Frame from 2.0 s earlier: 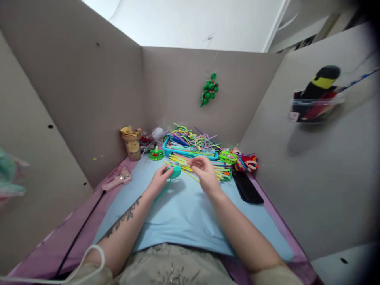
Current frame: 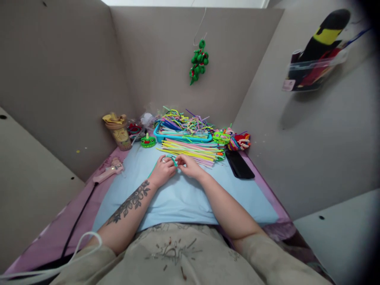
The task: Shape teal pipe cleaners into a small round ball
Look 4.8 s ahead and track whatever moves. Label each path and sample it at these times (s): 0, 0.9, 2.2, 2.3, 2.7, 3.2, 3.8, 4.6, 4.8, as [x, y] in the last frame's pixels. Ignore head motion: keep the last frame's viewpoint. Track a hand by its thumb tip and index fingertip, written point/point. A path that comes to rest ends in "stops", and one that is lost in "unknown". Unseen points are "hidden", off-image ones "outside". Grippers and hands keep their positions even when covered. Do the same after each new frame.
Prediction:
left hand: [176, 170]/[177, 172] [175, 172]/[175, 172] [175, 170]/[175, 170] [176, 169]/[175, 170] [175, 166]/[173, 165] stops
right hand: [181, 167]/[175, 162] [180, 169]/[173, 164] [177, 168]/[175, 163] [177, 166]/[177, 162] [176, 165]/[174, 161] [175, 163]/[174, 163] [176, 160]/[176, 162] [175, 163]/[171, 163] [174, 163]/[172, 165]

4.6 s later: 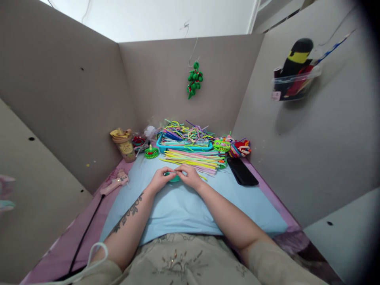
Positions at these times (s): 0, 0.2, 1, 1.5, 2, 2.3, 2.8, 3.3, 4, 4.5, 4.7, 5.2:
teal pipe cleaner ball: [175, 177] [175, 178] [173, 171] [172, 174] [174, 168] [173, 172] [174, 173] [172, 172] [172, 174] stops
right hand: [178, 172]/[174, 173] [177, 173]/[175, 175] [179, 173]/[177, 162] [175, 179]/[174, 176] [176, 179]/[176, 179] [178, 177]/[177, 178] [176, 177]/[175, 170] [175, 176]/[173, 166] [177, 173]/[172, 169] stops

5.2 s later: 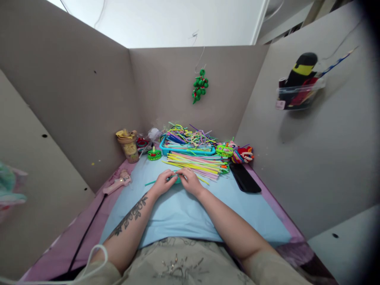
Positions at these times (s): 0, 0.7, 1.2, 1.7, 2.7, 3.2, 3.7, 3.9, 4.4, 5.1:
left hand: [177, 177]/[176, 180] [177, 178]/[176, 181] [176, 178]/[176, 176] [172, 175]/[172, 170] [171, 171]/[172, 169] [174, 175]/[174, 178] [173, 174]/[175, 171] [173, 175]/[174, 174] [174, 175]/[176, 177] [176, 173]/[176, 174]
right hand: [180, 176]/[175, 174] [177, 178]/[177, 179] [180, 174]/[178, 173] [178, 181]/[180, 162] [180, 181]/[175, 167] [179, 184]/[175, 167] [179, 183]/[176, 169] [180, 177]/[178, 177] [180, 177]/[178, 178] [181, 176]/[182, 168]

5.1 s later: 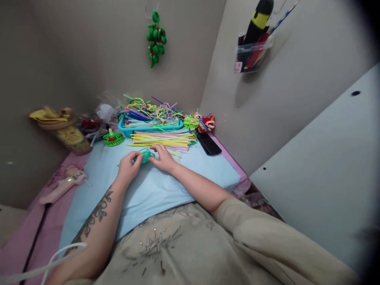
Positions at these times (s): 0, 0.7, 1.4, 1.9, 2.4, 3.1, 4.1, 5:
teal pipe cleaner ball: [145, 157] [147, 158] [145, 156] [139, 152] [143, 157] [147, 155] [91, 145] [141, 153]
yellow-green pipe cleaner: [159, 150] [159, 150] [159, 150] [159, 150] [159, 150] [150, 172] [139, 152] [137, 150]
left hand: [142, 156]/[143, 157] [147, 162]/[149, 154] [144, 161]/[147, 152] [137, 156]/[137, 151] [140, 159]/[141, 156] [140, 157]/[139, 157] [89, 149]/[91, 159] [133, 154]/[135, 156]
right hand: [149, 158]/[149, 149] [153, 161]/[147, 154] [153, 160]/[148, 160] [166, 142]/[163, 142] [147, 159]/[144, 156] [152, 155]/[152, 154] [157, 159]/[157, 158] [149, 155]/[147, 144]

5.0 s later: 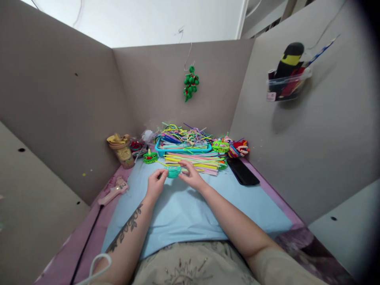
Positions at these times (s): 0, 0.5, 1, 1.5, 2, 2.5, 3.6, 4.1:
teal pipe cleaner ball: [174, 172] [176, 173] [179, 177] [178, 178] [177, 178] [177, 178] [175, 175] [181, 166]
left hand: [168, 172]/[169, 173] [172, 175]/[172, 174] [175, 181]/[178, 179] [174, 177]/[172, 178] [172, 176]/[173, 178] [173, 177]/[174, 177] [171, 175]/[170, 173] [164, 171]/[164, 171]
right hand: [180, 175]/[179, 164] [178, 178]/[180, 176] [180, 180]/[183, 178] [181, 180]/[183, 178] [181, 179]/[180, 175] [181, 178]/[180, 173] [178, 177]/[180, 176] [182, 173]/[183, 173]

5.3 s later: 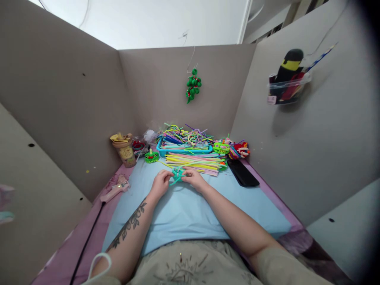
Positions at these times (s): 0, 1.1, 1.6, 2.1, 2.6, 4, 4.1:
left hand: [170, 176]/[175, 177] [173, 173]/[171, 169] [174, 173]/[171, 169] [174, 175]/[174, 170] [188, 193]/[191, 195] [179, 177]/[176, 173] [180, 177]/[178, 175]

